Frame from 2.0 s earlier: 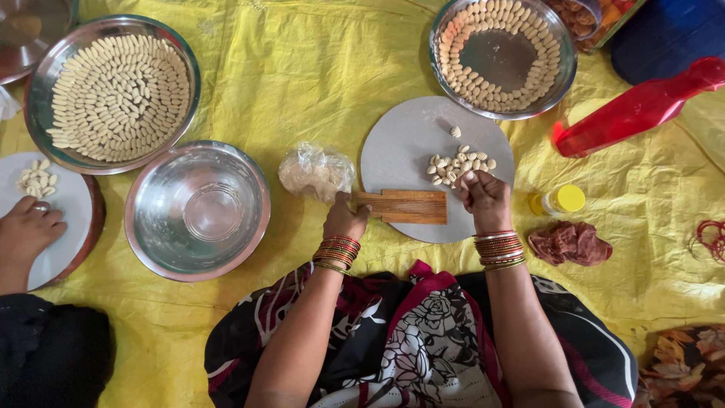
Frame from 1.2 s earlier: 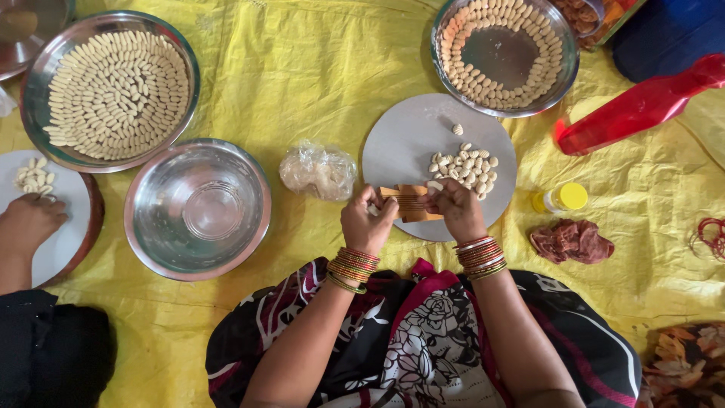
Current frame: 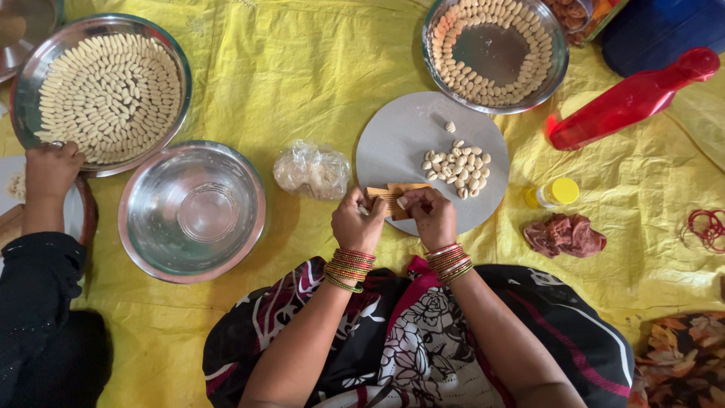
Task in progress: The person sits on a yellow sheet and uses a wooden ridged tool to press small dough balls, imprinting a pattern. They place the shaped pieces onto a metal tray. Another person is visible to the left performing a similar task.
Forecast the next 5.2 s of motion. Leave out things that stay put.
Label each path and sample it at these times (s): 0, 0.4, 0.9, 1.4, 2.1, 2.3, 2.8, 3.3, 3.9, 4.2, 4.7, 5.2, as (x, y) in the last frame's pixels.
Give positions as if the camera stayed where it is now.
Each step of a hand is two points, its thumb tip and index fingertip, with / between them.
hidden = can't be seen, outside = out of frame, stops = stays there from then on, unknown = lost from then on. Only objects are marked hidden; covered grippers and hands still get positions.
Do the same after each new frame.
small dough piece: (402, 202) (407, 202) (410, 201) (412, 202) (443, 192) (438, 190) (418, 197) (415, 198) (423, 198) (427, 198) (431, 198) (414, 198)
right hand: (411, 205)/(408, 197) (418, 206)/(414, 196) (422, 206)/(420, 201) (426, 203)/(421, 191) (447, 178)/(439, 186) (437, 187)/(434, 184) (421, 198)/(419, 191) (421, 197)/(421, 194) (432, 198)/(430, 194) (436, 198)/(434, 195) (443, 199)/(440, 195) (424, 201)/(421, 198)

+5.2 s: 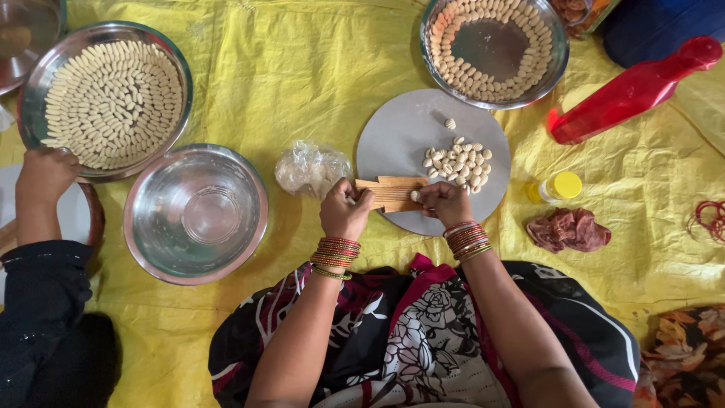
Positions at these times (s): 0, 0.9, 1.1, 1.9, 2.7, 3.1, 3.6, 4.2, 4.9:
ridged wooden paddle: (393, 193) (392, 193) (394, 194) (399, 196) (417, 196) stops
small dough piece: (416, 195) (424, 192) (426, 195) hidden (457, 117) stops
lump of pale dough: hidden hidden hidden hidden (384, 224) (388, 222) (391, 222) (365, 216) (367, 224)
small dough piece: hidden hidden hidden hidden hidden hidden (415, 183) (453, 173) (449, 191)
left hand: (369, 190)/(354, 203) (366, 190)/(353, 203) (366, 190)/(352, 201) (365, 204)/(345, 196) (387, 185)/(390, 175) (399, 193)/(395, 172) (398, 198)/(394, 175) (362, 179)/(364, 197) (384, 195)/(370, 194)
right hand: (426, 197)/(422, 194) (434, 196)/(431, 195) (442, 188)/(438, 184) (475, 165)/(469, 150) (393, 216)/(390, 209) (402, 202)/(396, 199) (425, 186)/(418, 178) (455, 174)/(454, 167) (450, 189)/(446, 194)

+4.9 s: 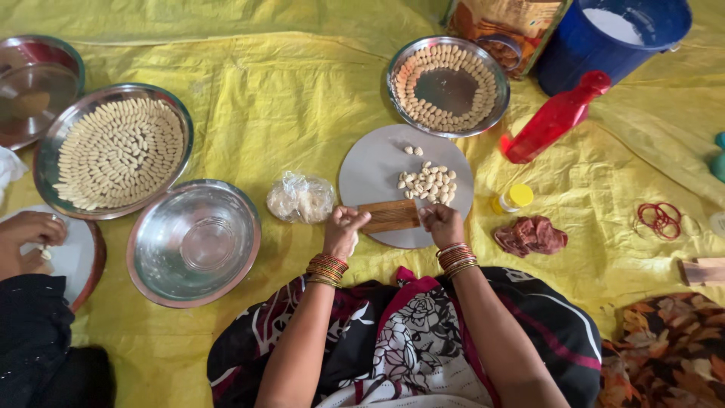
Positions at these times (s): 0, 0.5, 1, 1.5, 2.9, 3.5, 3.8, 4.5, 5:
ridged wooden paddle: (383, 215) (383, 215) (383, 215) (383, 215) (383, 215) (383, 215) (383, 215) (383, 215) (391, 202)
lump of pale dough: (352, 243) (354, 251) (345, 255) hidden (359, 322) hidden hidden (343, 220) hidden
small dough piece: (424, 212) (433, 213) (445, 222) hidden (450, 234) hidden hidden (440, 232) (447, 183)
left hand: (366, 216)/(354, 216) (359, 228)/(357, 218) (335, 221)/(336, 233) (426, 296)/(422, 296) (389, 305)/(387, 297) (166, 198)/(175, 197) (158, 187)/(168, 188) (341, 187)/(341, 184) (360, 205)/(344, 200)
right hand: (425, 210)/(421, 215) (432, 214)/(431, 229) (455, 228)/(444, 212) (447, 208)/(450, 207) (443, 228)/(441, 223) (464, 222)/(449, 240) (458, 222)/(446, 234) (446, 224)/(438, 232) (452, 178)/(442, 181)

